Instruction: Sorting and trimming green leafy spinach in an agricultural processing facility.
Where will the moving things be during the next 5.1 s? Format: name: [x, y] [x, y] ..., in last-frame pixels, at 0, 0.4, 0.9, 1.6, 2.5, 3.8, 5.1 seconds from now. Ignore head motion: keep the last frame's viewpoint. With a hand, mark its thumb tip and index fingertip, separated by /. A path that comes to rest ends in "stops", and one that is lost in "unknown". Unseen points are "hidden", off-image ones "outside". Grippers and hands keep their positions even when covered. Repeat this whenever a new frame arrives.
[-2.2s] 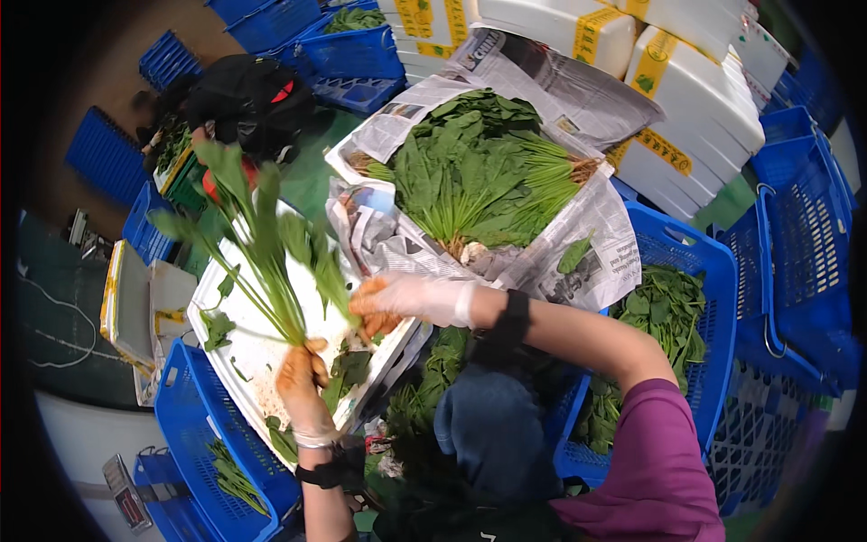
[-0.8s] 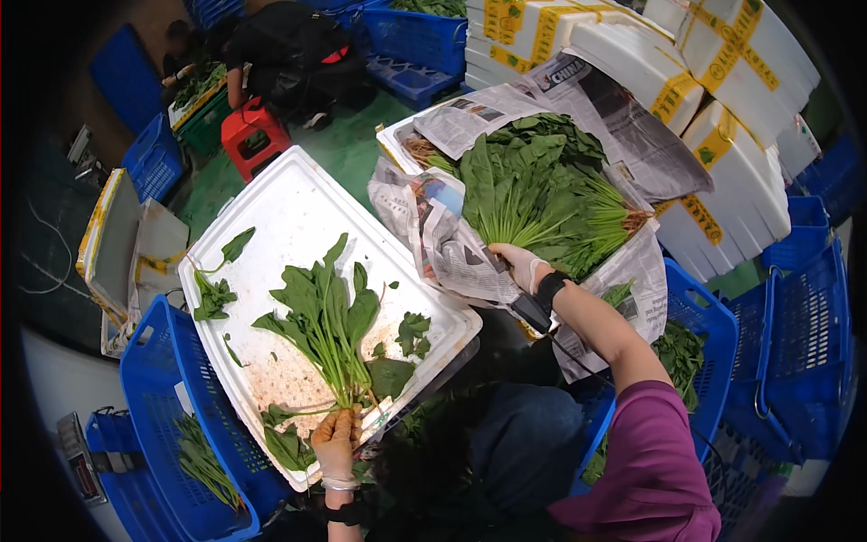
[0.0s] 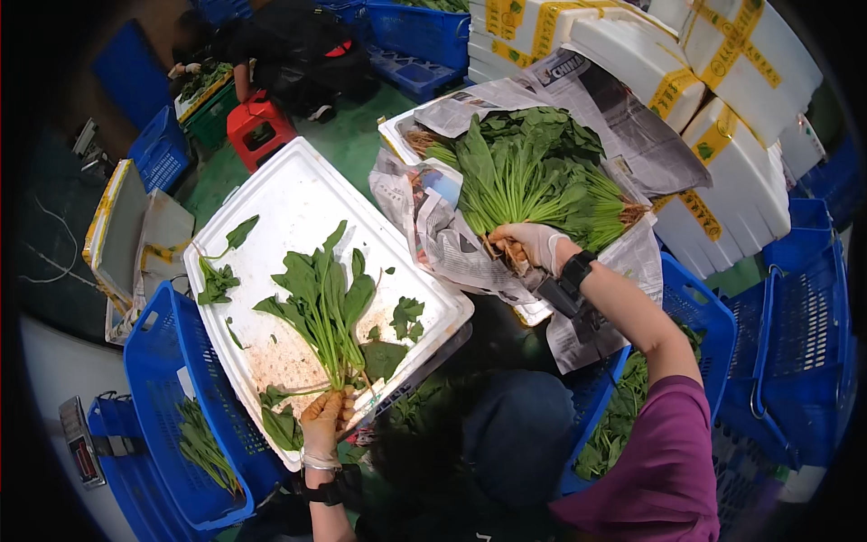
spinach bunch: [325, 314] [324, 314] [318, 316] [296, 364] [304, 372] [310, 367] [293, 423]
large spinach bundle: [512, 183] [498, 177] [506, 184] [511, 183] [497, 178] [357, 115] [275, 370]
left hand: [336, 394]/[346, 392] [357, 373]/[334, 372] [326, 381]/[329, 376] [298, 416]/[300, 416] [316, 425]/[317, 425] [322, 408]/[345, 396] [326, 467]/[332, 458]
right hand: [491, 232]/[500, 240] [487, 220]/[491, 232] [493, 231]/[502, 238] [477, 241]/[491, 244] [480, 236]/[495, 236] [446, 99]/[459, 104] [338, 437]/[346, 435]

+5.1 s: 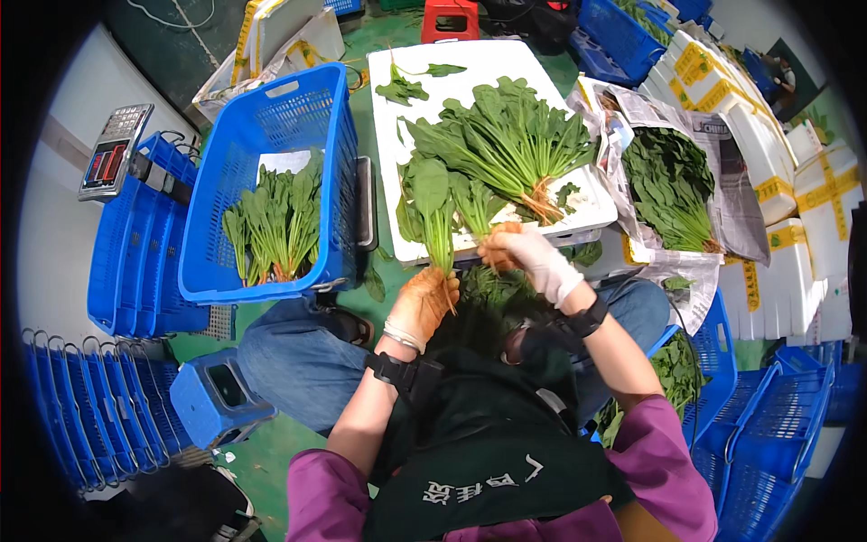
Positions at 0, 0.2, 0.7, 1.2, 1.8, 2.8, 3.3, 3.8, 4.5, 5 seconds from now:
spinach bunch: [435, 217] [454, 205] [432, 145] [442, 206] [446, 204] [453, 222] [472, 205] [437, 217] [435, 205] [409, 212]
left hand: [436, 273]/[443, 271] [448, 271]/[464, 263] [438, 235]/[456, 219] [434, 271]/[450, 267] [450, 273]/[461, 264] [463, 283]/[461, 268] [462, 285]/[468, 263] [418, 269]/[444, 274] [459, 263]/[478, 255] [454, 256]/[466, 247]
right hand: [482, 245]/[486, 250] [554, 224]/[554, 220] unknown

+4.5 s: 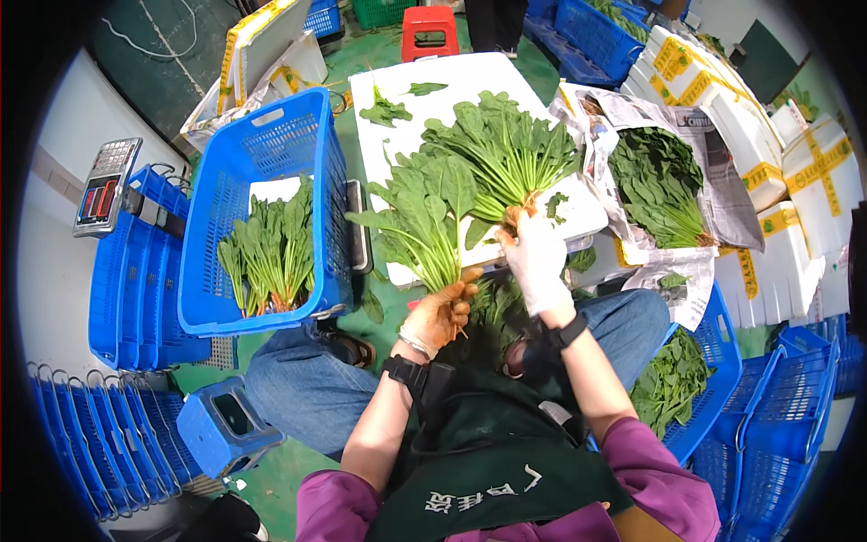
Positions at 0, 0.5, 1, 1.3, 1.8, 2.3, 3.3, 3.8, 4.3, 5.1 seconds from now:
spinach bunch: [427, 228] [402, 236] [436, 239] [432, 234] [430, 233] [429, 234] [421, 243] [418, 237] [418, 232] [436, 244]
left hand: [454, 283]/[472, 274] [448, 276]/[461, 266] [464, 286]/[477, 282] [464, 288]/[471, 280] [446, 281]/[465, 278] [458, 284]/[463, 278] [442, 292]/[460, 295] [446, 280]/[462, 277] [444, 277]/[465, 269] [464, 294]/[470, 287]
right hand: [499, 235]/[510, 229] [519, 194]/[511, 205] [484, 291]/[493, 295] [466, 271]/[479, 264] [520, 319]/[521, 310] [472, 279]/[483, 282] [459, 273]/[470, 269] [654, 299]/[650, 295] [531, 219]/[541, 209] [482, 291]/[485, 287]

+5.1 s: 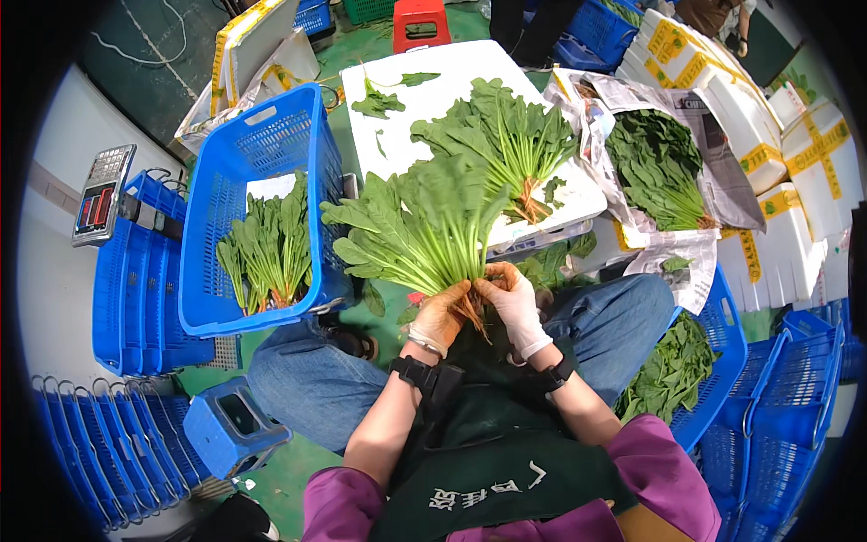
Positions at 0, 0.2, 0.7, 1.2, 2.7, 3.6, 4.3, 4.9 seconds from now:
spinach bunch: [429, 233] [426, 232] [416, 232] [315, 199] [242, 257] stops
large spinach bundle: [512, 142] [512, 142] [512, 142] [512, 142] [512, 142] [494, 136] [517, 148] [517, 148]
left hand: [460, 282]/[466, 276] [460, 282]/[462, 274] [464, 275]/[473, 271] [336, 259]/[369, 258] [222, 199]/[223, 208] [453, 243]/[472, 240] [450, 246]/[469, 244] [427, 243]/[449, 239]
right hand: [479, 279]/[481, 275] [478, 276]/[480, 273] [489, 276]/[497, 280] [736, 264]/[728, 251] [602, 180]/[597, 175] [509, 201]/[518, 199] [452, 234]/[460, 224] [737, 296]/[726, 278]

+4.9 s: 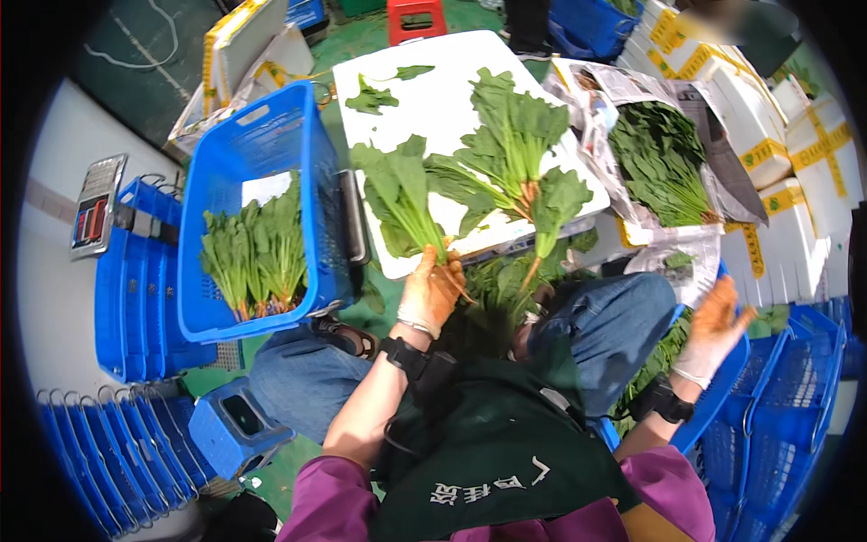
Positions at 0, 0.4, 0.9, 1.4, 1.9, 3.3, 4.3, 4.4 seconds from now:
spinach bunch: [406, 201] [423, 215] [431, 227] [425, 228] [422, 227] [407, 226] [418, 230] [418, 230]
left hand: [422, 246]/[445, 241] [444, 269]/[453, 257] [459, 279]/[464, 276] [456, 282]/[456, 273] [456, 278]/[454, 266] [443, 262]/[454, 254] [459, 277]/[461, 270] [458, 277]/[460, 270]
right hand: [740, 298]/[729, 279] [543, 244]/[529, 244] [471, 286]/[463, 300] [472, 264]/[476, 258] [472, 263]/[480, 260] [579, 218]/[576, 209] [471, 273]/[474, 278] [471, 272]/[473, 278]

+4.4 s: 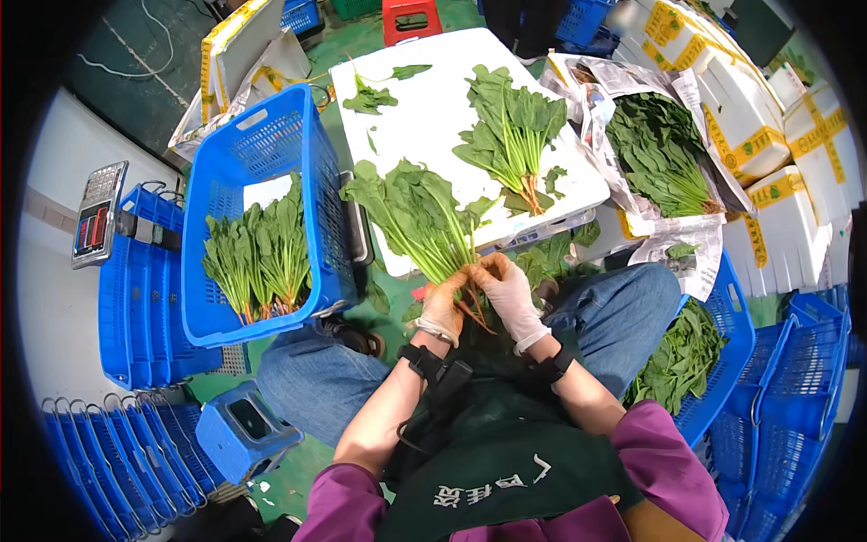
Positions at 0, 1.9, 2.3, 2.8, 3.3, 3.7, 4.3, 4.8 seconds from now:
left hand: [465, 272]/[466, 265] [455, 281]/[467, 275] [463, 271]/[482, 265] [461, 269]/[468, 256] [472, 274]/[483, 275] [473, 273]/[476, 268] [464, 269]/[472, 265] [471, 269]/[479, 265]
right hand: [477, 267]/[479, 272] [474, 280]/[470, 278] [507, 231]/[518, 235] [559, 168]/[552, 169] [491, 270]/[497, 283] [498, 254]/[494, 259] [518, 188]/[528, 183] [513, 224]/[531, 215]

